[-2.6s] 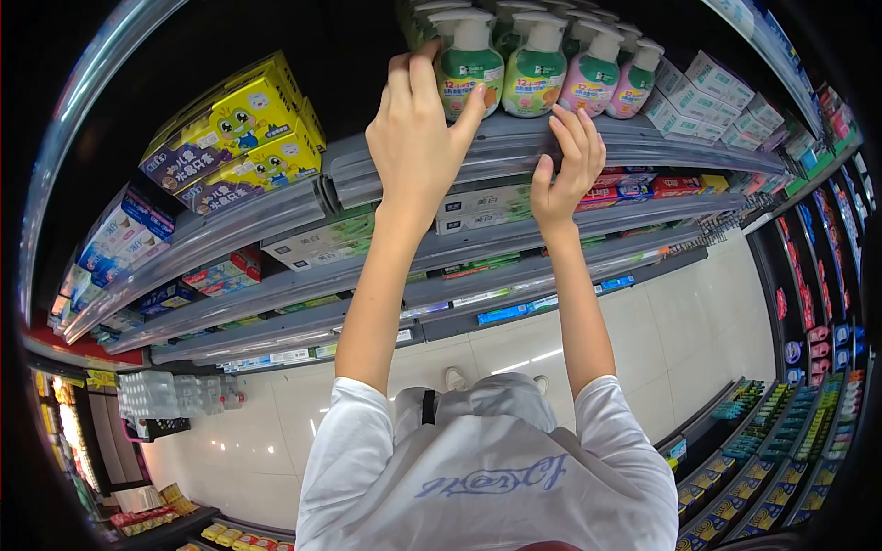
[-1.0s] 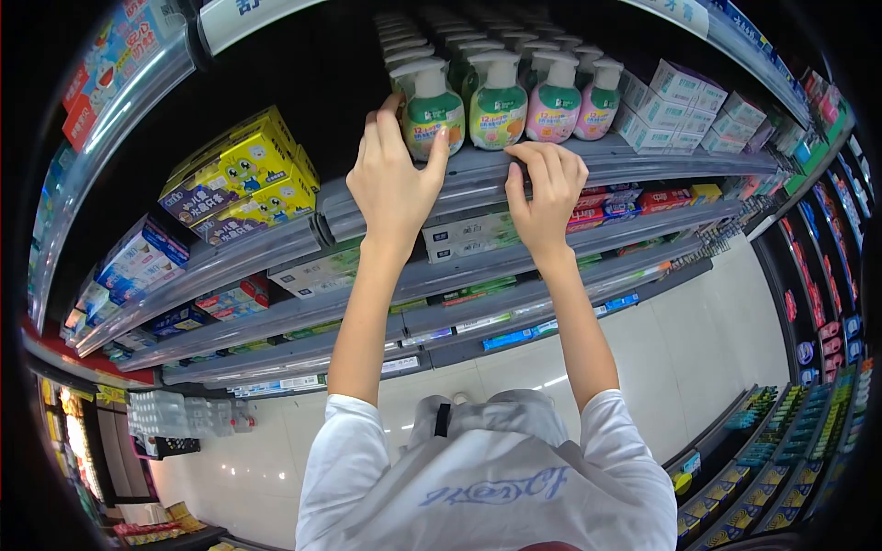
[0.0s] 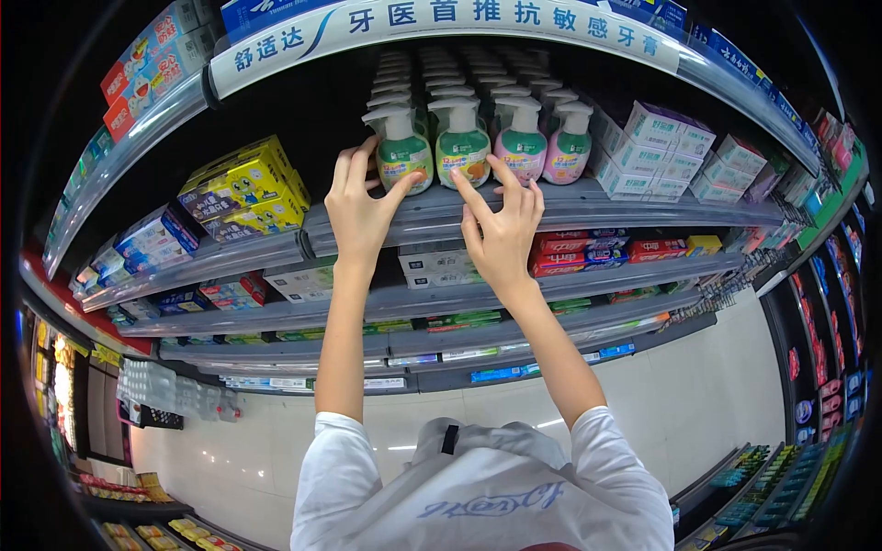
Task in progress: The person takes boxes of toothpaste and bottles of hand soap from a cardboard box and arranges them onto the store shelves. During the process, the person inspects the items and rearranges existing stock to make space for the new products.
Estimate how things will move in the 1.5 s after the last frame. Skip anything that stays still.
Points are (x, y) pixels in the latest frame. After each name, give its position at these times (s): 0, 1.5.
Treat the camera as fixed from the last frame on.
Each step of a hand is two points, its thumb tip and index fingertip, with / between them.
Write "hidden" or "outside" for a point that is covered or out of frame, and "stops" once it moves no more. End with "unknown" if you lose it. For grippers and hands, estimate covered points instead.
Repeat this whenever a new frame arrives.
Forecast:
green hand soap pump bottle: (404, 158) (431, 163)
left hand: (421, 174)/(381, 137) (399, 180)/(392, 165)
right hand: (472, 210)/(457, 176) (541, 322)/(542, 310)

